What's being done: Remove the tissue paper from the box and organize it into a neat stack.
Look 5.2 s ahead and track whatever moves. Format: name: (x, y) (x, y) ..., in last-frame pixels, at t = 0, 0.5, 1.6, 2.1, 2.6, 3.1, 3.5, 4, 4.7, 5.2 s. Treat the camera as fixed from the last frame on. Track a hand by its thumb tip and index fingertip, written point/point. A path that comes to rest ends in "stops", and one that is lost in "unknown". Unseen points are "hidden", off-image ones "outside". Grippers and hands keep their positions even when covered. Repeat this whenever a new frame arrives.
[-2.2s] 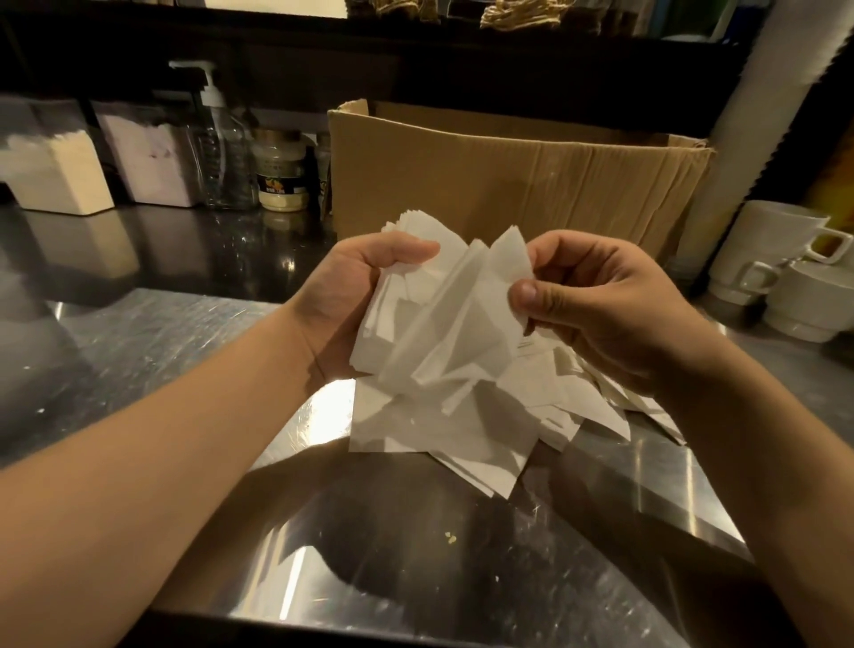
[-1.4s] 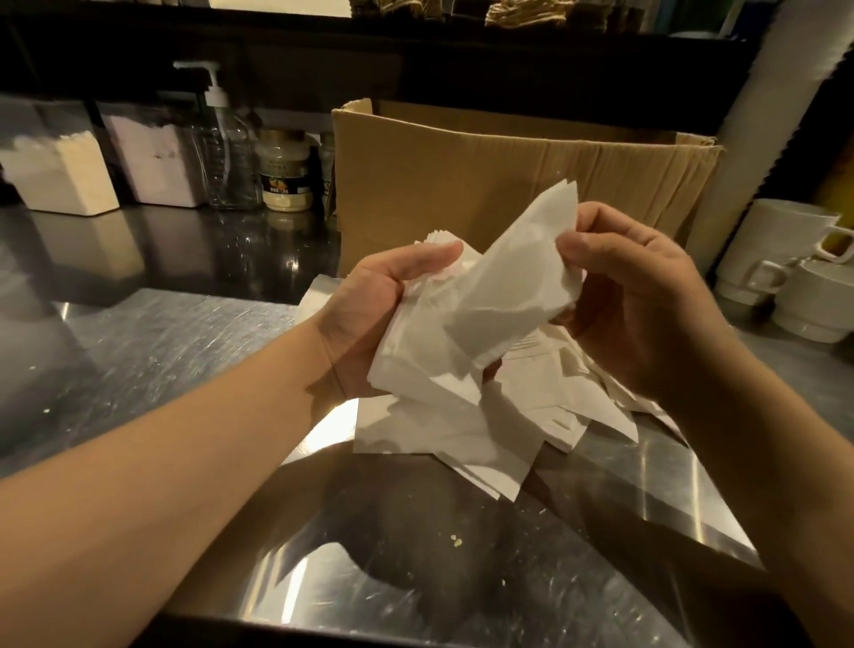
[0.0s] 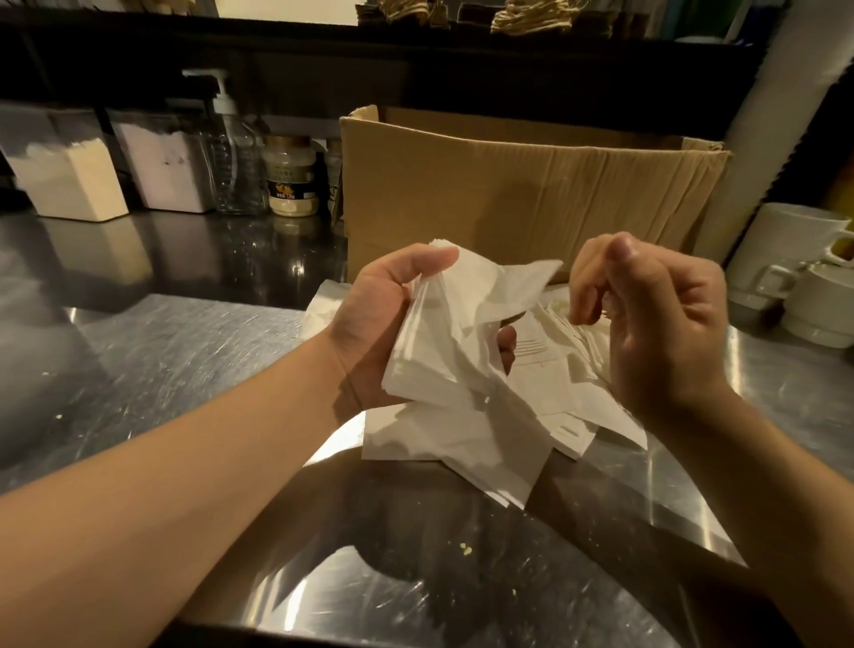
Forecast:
stack of white tissues: (447, 327) (442, 328) (406, 280) (407, 280) (406, 280) (415, 290) (424, 328) (439, 341) (447, 336) (449, 344)
white tissue sheet: (498, 454) (498, 454) (498, 454) (498, 450) (508, 437) (509, 406) (489, 336) (487, 336) (481, 336) (477, 362)
left hand: (457, 260)/(500, 275) (456, 243)/(496, 277) (405, 217)/(454, 230) (407, 220)/(454, 231) (404, 220)/(451, 232) (427, 236)/(469, 248) (462, 292)/(492, 298) (482, 278)/(519, 292) (473, 299)/(502, 290) (477, 305)/(505, 294)
right hand: (602, 240)/(576, 299) (463, 340)/(454, 288) (450, 429)/(429, 368) (459, 425)/(445, 391) (471, 407)/(470, 376) (526, 338)/(505, 336) (523, 290)/(510, 274) (511, 291)/(505, 267) (498, 297)/(497, 257) (504, 293)/(501, 295)

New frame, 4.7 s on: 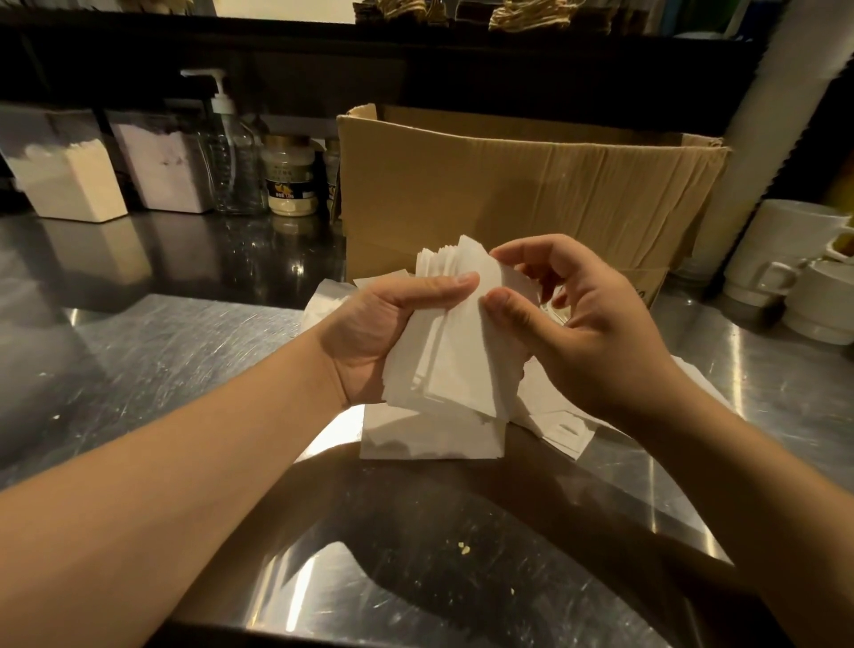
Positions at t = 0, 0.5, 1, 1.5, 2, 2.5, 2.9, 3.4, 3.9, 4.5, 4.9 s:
stack of white tissues: (444, 334) (447, 342) (452, 345) (456, 338) (447, 323) (429, 294) (411, 273) (414, 276) (412, 278) (412, 281) (421, 312)
white tissue sheet: (478, 334) (474, 360) (484, 349) hidden hidden hidden hidden hidden hidden hidden hidden
white tissue sheet: (431, 436) (431, 436) (431, 436) (431, 436) (431, 436) (431, 436) (431, 436) (417, 421) (416, 418) (454, 387) (465, 344)
left hand: (470, 296)/(500, 288) (475, 303)/(503, 292) (473, 316)/(507, 308) (482, 308)/(515, 290) (463, 269)/(501, 281) (445, 252)/(479, 256) (406, 218)/(447, 223) (410, 224)/(450, 229) (411, 225)/(450, 231) (423, 237)/(459, 242) (452, 275)/(481, 292)
right hand: (495, 295)/(495, 255) (501, 291)/(499, 293) (513, 279)/(515, 275) (461, 401)/(481, 216) (458, 364)/(476, 302) (479, 311)/(490, 307) (447, 422)/(447, 371) (473, 455)/(429, 395) (463, 406)/(442, 399) (522, 322)/(501, 310) (535, 282)/(524, 271)

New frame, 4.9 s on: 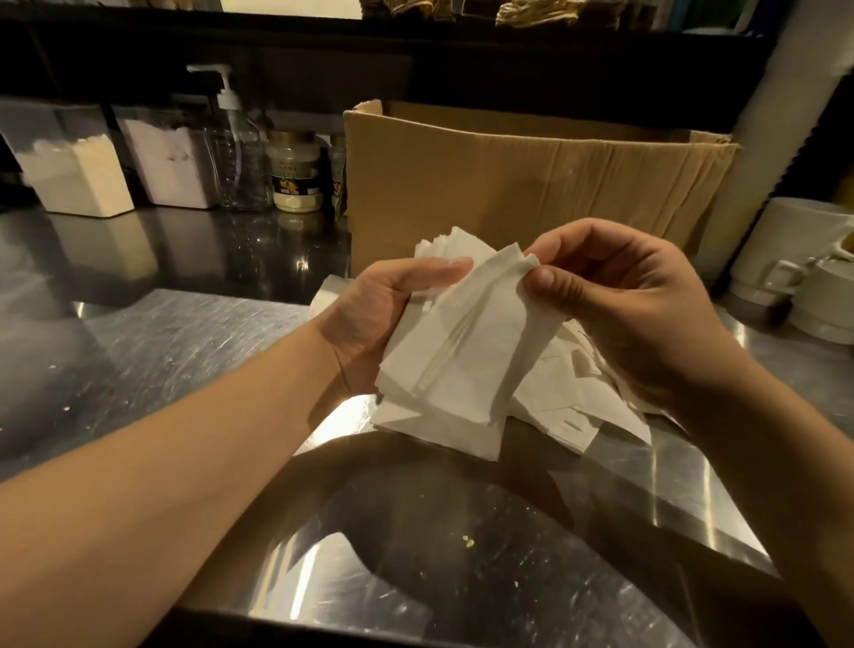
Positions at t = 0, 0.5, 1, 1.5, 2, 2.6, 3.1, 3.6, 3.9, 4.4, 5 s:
stack of white tissues: (427, 307) (434, 341) (440, 319) (452, 339) (461, 334) (462, 341) (452, 350) (425, 281) (415, 274) (420, 277) (421, 280)
white tissue sheet: (474, 337) (488, 334) (514, 325) (485, 345) hidden hidden hidden hidden hidden hidden hidden
white tissue sheet: (440, 430) (440, 430) (440, 430) (440, 430) (440, 430) (440, 430) (440, 430) (440, 430) (440, 430) (439, 414) (457, 393)
left hand: (458, 271)/(487, 288) (476, 286)/(508, 291) (465, 295)/(501, 283) (467, 291)/(506, 291) (483, 305)/(515, 283) (476, 285)/(502, 288) (482, 329)/(508, 310) (428, 253)/(477, 241) (414, 238)/(465, 225) (418, 243)/(470, 232) (422, 248)/(469, 240)
right hand: (541, 277)/(530, 266) (529, 276)/(520, 262) (552, 252)/(558, 259) (523, 272)/(514, 273) (458, 359)/(493, 217) (435, 434)/(470, 215) (429, 433)/(463, 228) (509, 278)/(525, 258) (456, 390)/(469, 359) (457, 425)/(465, 386) (490, 349)/(478, 351)

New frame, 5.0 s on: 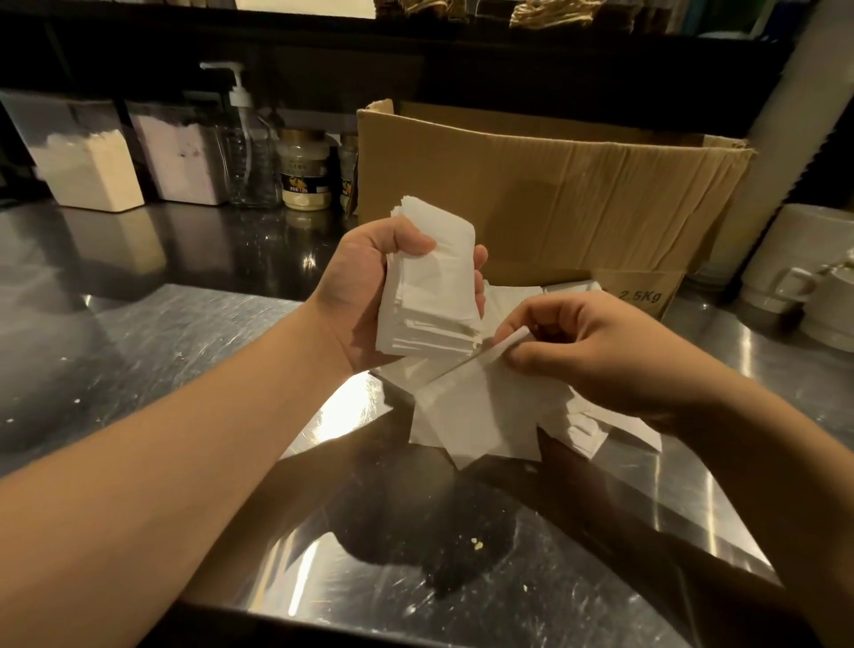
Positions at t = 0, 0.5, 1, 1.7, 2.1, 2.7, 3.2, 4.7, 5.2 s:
stack of white tissues: (432, 281) (435, 288) (460, 346) (485, 342) (476, 344) (461, 312) (421, 259) (424, 266) (427, 269)
white tissue sheet: (474, 394) (514, 384) (527, 344) hidden hidden hidden hidden hidden hidden
left hand: (436, 248)/(481, 241) (439, 236)/(478, 241) (495, 293)/(529, 296) (514, 282)/(544, 289) (495, 271)/(537, 278) (478, 290)/(521, 273) (414, 214)/(452, 201) (419, 230)/(450, 218) (426, 234)/(448, 221)
right hand: (501, 351)/(489, 353) (547, 311)/(526, 311) (533, 290)/(529, 265) (480, 399)/(507, 211) (448, 415)/(494, 209) (501, 308)/(534, 195) (461, 379)/(459, 319) (459, 449)/(458, 413) (458, 437)/(454, 425)

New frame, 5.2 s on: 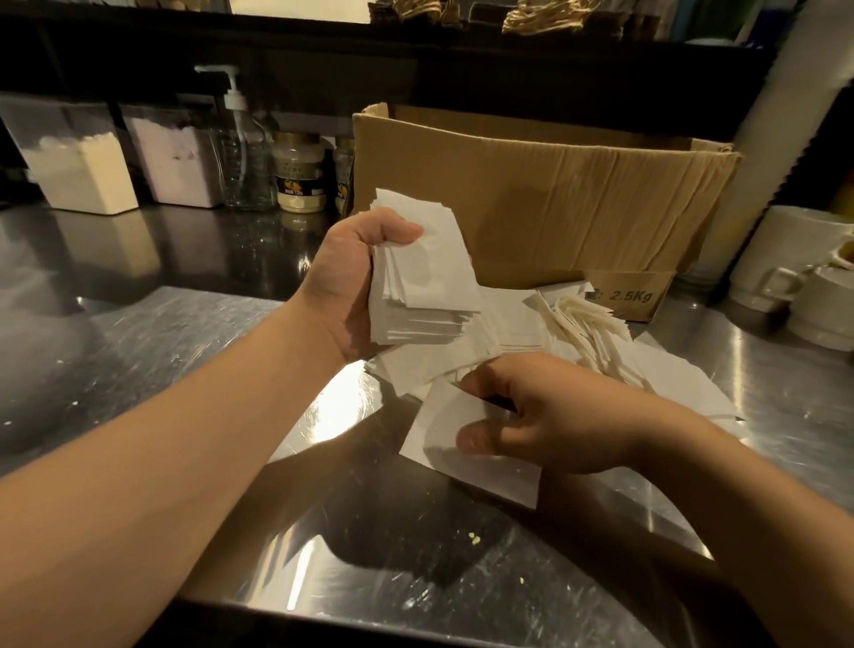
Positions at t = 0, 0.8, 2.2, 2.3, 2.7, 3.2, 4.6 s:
stack of white tissues: (423, 270) (437, 306) (504, 311) (500, 351) (484, 414) (479, 423) (481, 395)
white tissue sheet: (470, 444) (492, 301) hidden hidden hidden hidden hidden
left hand: (422, 235)/(443, 223) (456, 269)/(492, 260) (523, 376)/(511, 271) (502, 409)/(507, 320) (481, 465)/(464, 345) (458, 474)/(467, 334) (455, 435)/(439, 326)
right hand: (455, 434)/(451, 422) (515, 276)/(504, 297) (503, 344)/(509, 291) (511, 386)/(496, 314) (500, 451)/(503, 351) (475, 465)/(529, 318) (500, 434)/(508, 365)

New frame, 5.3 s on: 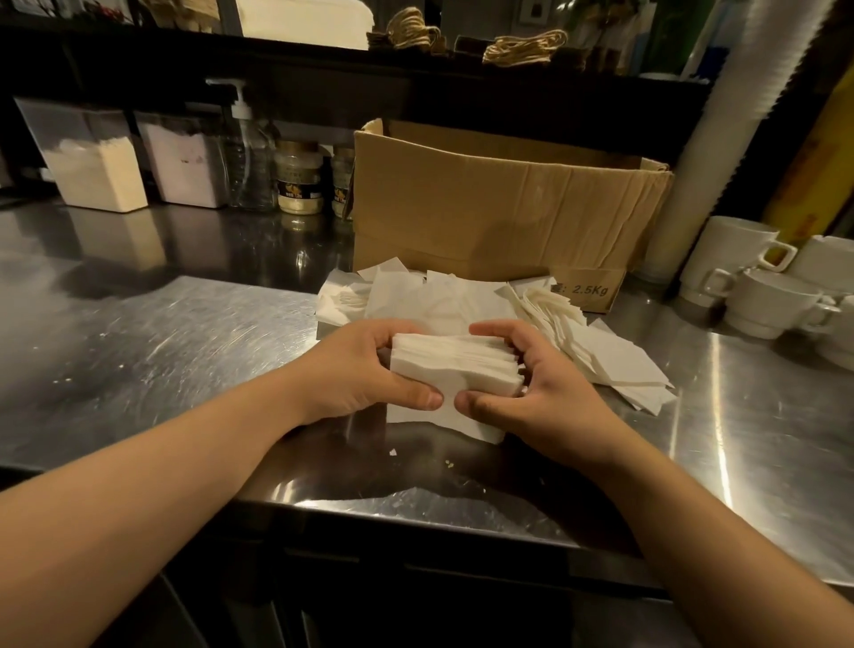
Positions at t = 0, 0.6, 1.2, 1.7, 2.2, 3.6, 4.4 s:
stack of white tissues: (454, 381) (446, 374) (439, 363) (440, 364) (438, 366) (413, 369) (448, 370)
left hand: (438, 403)/(450, 352) (445, 393)/(449, 346) (437, 389)/(440, 321) (434, 391)/(439, 319) (438, 368)/(438, 322) (438, 391)/(444, 330) (443, 399)/(451, 337)
right hand: (459, 401)/(469, 325) (454, 400)/(489, 303) (470, 351)/(502, 290) (499, 345)/(487, 334) (490, 350)/(482, 334) (402, 381)/(382, 312) (453, 404)/(452, 341)

